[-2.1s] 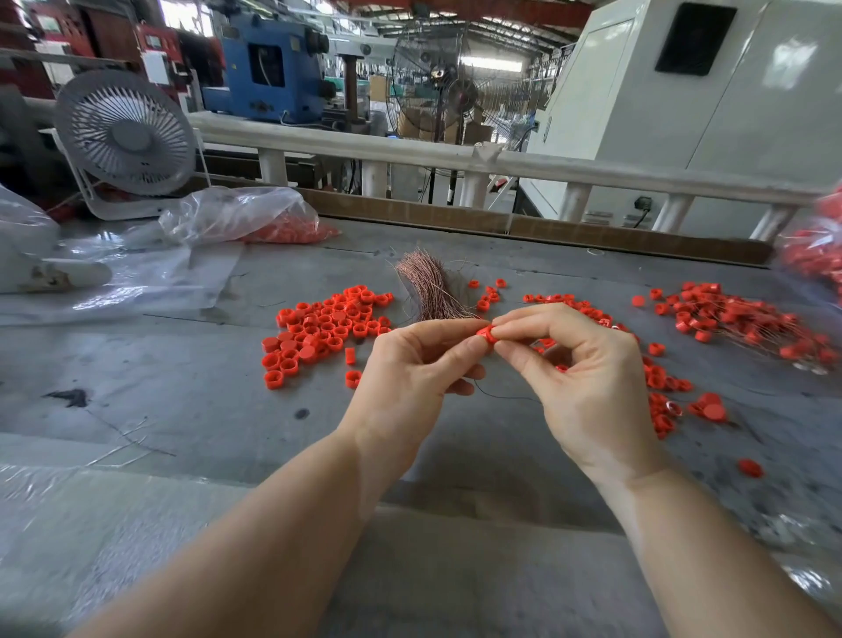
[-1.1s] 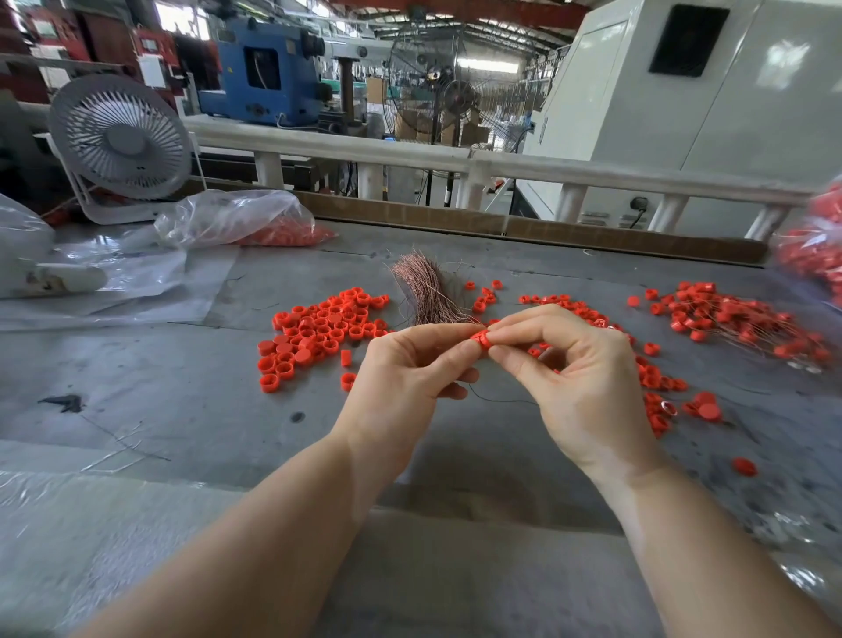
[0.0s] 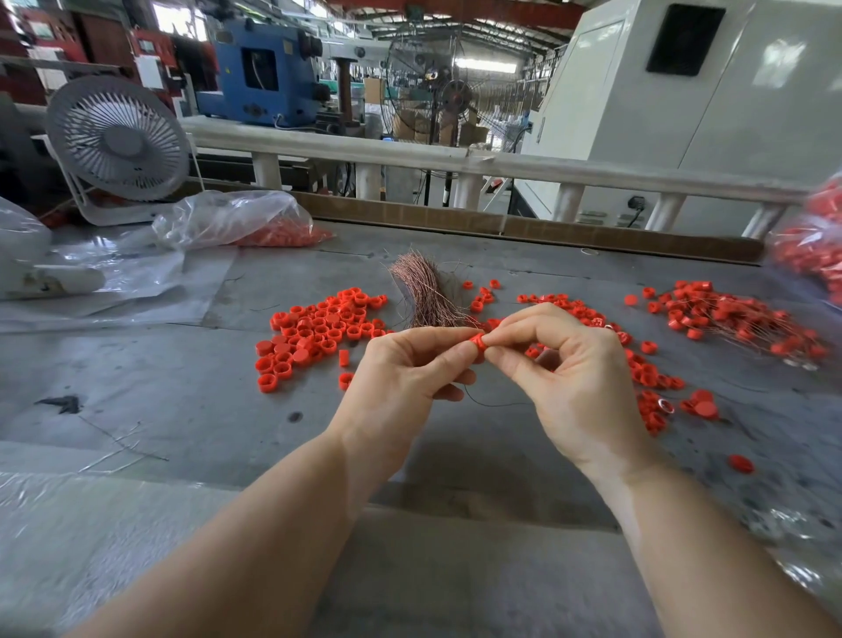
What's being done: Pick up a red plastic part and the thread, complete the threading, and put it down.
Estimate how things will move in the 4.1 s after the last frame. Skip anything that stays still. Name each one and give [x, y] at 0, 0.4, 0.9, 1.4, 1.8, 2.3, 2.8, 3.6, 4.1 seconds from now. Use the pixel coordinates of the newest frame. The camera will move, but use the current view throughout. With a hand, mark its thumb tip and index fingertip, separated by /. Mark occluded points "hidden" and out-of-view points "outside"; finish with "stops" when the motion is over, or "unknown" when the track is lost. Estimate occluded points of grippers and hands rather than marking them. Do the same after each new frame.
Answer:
thin copper-colored wire thread: [483, 404] [487, 407] [491, 404] [491, 402] [488, 404] [494, 401] [491, 398] [503, 396] [488, 376]

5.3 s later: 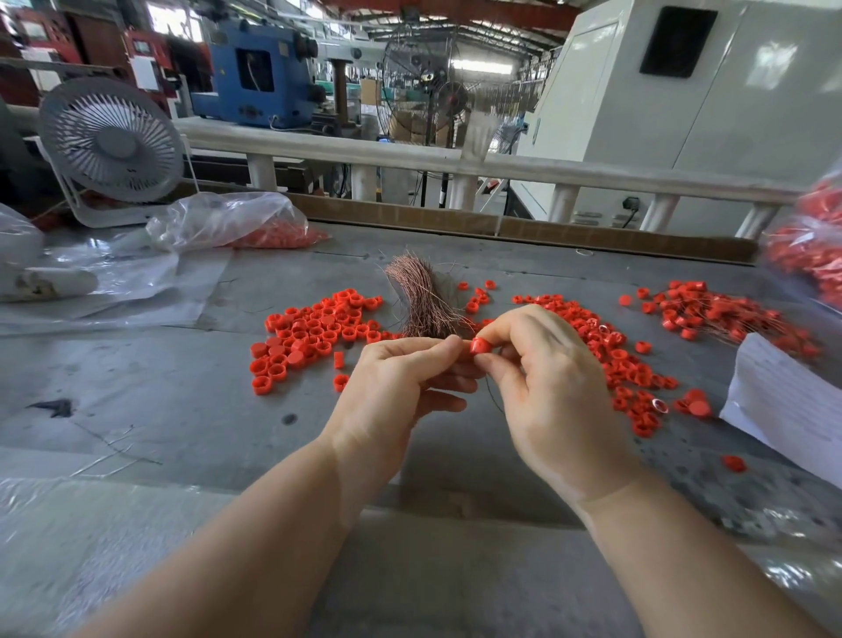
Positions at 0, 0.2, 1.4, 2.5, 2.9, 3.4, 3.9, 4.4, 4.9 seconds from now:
small red plastic cap: [480, 346] [480, 346] [475, 343] [477, 336] [466, 335] [451, 346] [467, 357] [472, 361] [465, 336]
thin copper-colored wire thread: [492, 392] [490, 393] [488, 348] [484, 341] [483, 338] [469, 344] [480, 339] [485, 340] [492, 329]
left hand: [463, 340]/[491, 357] [468, 340]/[492, 360] [479, 355]/[498, 329] [485, 348]/[496, 326] [469, 345]/[480, 336] [450, 349]/[465, 332] [486, 369]/[487, 346] [490, 376]/[490, 357] [459, 319]/[506, 341]
right hand: [481, 350]/[481, 347] [481, 350]/[481, 348] [472, 346]/[485, 334] [473, 341]/[475, 323] [490, 328]/[471, 326] [489, 335]/[479, 343] [480, 341]/[479, 333] [489, 334]/[483, 330] [504, 329]/[495, 325]

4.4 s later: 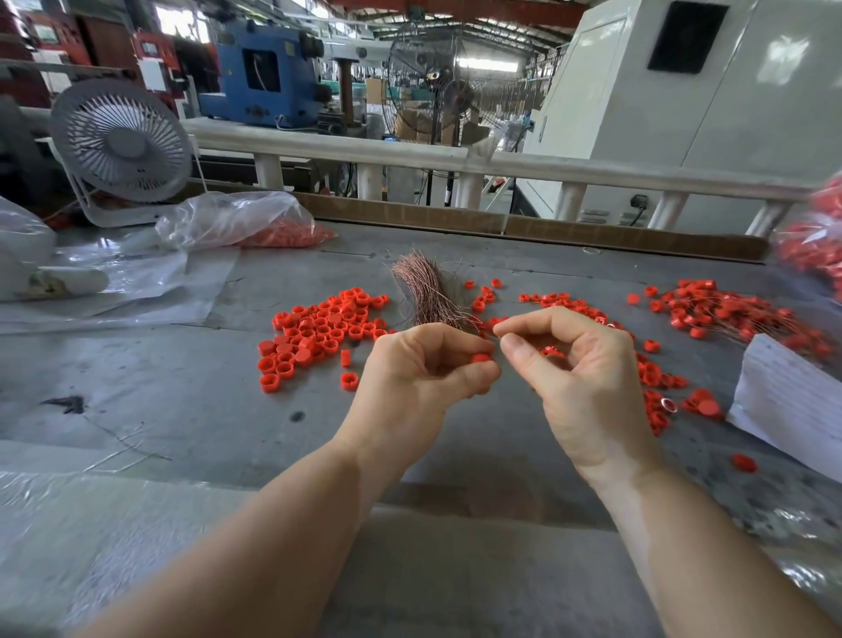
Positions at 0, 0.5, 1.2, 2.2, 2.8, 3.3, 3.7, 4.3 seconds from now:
small red plastic cap: [480, 359] [473, 334] [480, 337] [489, 348] [482, 346] [479, 346] hidden hidden
thin copper-colored wire thread: [493, 338] [500, 327] [506, 328] [506, 331] [491, 332] [488, 332] [484, 341] [478, 354]
left hand: [498, 374]/[498, 355] [467, 317]/[514, 339] [480, 342]/[518, 319] [491, 352]/[508, 341] [483, 353]/[496, 332] [486, 353]/[494, 337] [474, 366]/[506, 355] [470, 360]/[481, 355]
right hand: [497, 332]/[491, 328] [512, 327]/[503, 323] [515, 324]/[505, 321] [513, 326]/[499, 325] [505, 326]/[480, 322] [483, 335]/[480, 323] [454, 357]/[447, 339] [491, 340]/[476, 355]

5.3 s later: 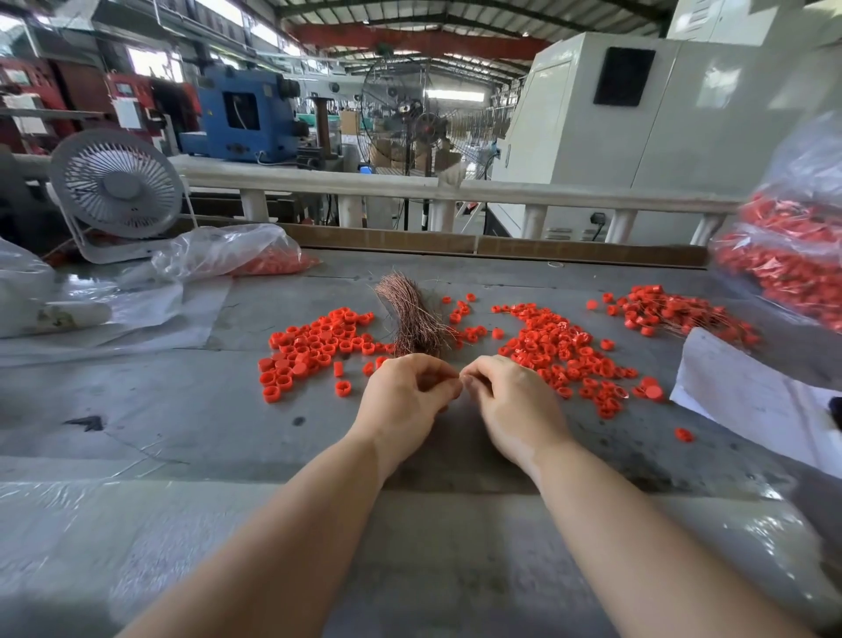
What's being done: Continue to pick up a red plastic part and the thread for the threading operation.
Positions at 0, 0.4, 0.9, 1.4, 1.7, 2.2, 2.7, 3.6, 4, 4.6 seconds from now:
left hand: [460, 382]/[465, 378] [461, 383]/[465, 379] [454, 373]/[453, 367] [455, 372]/[455, 368] [449, 365]/[452, 364] [456, 347]/[458, 341] [455, 350]/[474, 340] [457, 348]/[476, 361] [451, 339]/[468, 365] [456, 343]/[469, 381]
right hand: [468, 371]/[458, 375] [470, 373]/[458, 376] [465, 376]/[455, 373] [468, 375]/[453, 372] [461, 360]/[444, 356] [474, 356]/[456, 336] [459, 354]/[454, 346] [454, 358]/[459, 350] [452, 353]/[460, 355] [459, 361]/[466, 374]

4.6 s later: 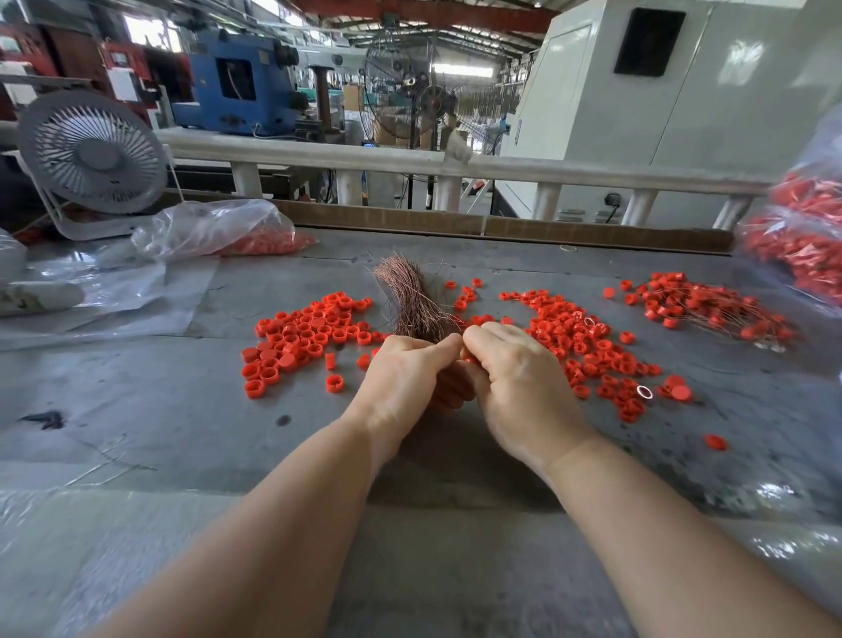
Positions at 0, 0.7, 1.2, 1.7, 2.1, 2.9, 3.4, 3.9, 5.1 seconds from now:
small red plastic cap: [466, 353] [471, 342] [459, 338] [461, 335] [462, 333] hidden hidden hidden [472, 321]
left hand: [461, 337]/[475, 381] [470, 346]/[483, 336] [459, 341]/[477, 327] [461, 339]/[478, 328] [458, 333]/[469, 327] [462, 347]/[476, 338] [453, 356]/[475, 339] [465, 322]/[469, 325] [475, 328]/[479, 340]
right hand: [464, 357]/[472, 372] [462, 350]/[466, 333] [462, 344]/[465, 322] [468, 343]/[466, 333] [472, 342]/[470, 332] [452, 333]/[441, 352] [452, 333]/[446, 360] [459, 331]/[448, 321] [479, 313]/[465, 317]

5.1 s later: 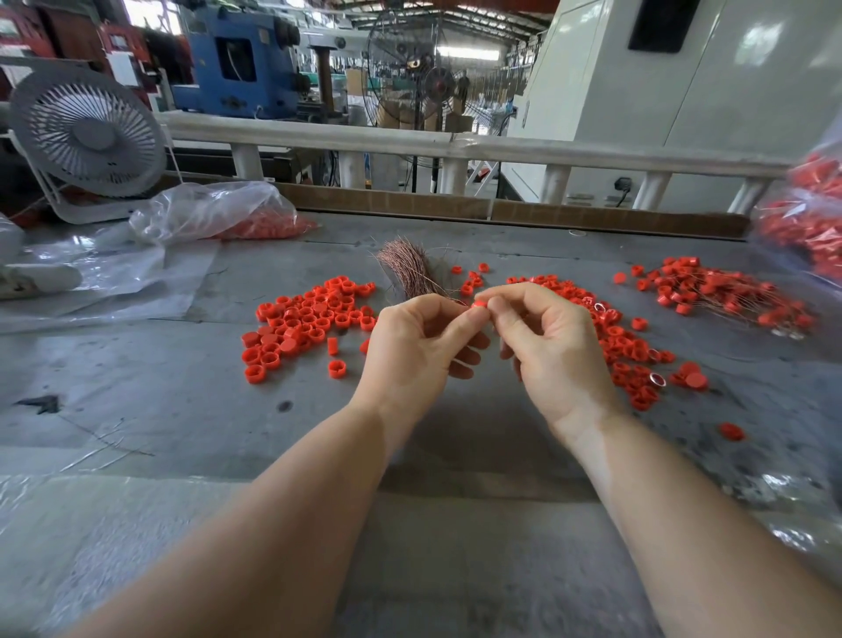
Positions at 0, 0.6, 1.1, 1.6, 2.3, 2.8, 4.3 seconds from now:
thin copper-colored wire thread: hidden hidden hidden [468, 310] [497, 283] [503, 273] [479, 310]
left hand: [482, 311]/[487, 324] [478, 316]/[482, 324] [485, 323]/[490, 314] [468, 319]/[468, 312] [472, 324]/[475, 300] [471, 327]/[480, 303] [460, 308]/[476, 310]
right hand: [487, 296]/[473, 299] [482, 306]/[471, 309] [486, 301]/[476, 307] [490, 308]/[484, 297] [474, 319]/[476, 300] [474, 317]/[477, 305] [480, 315]/[473, 315]

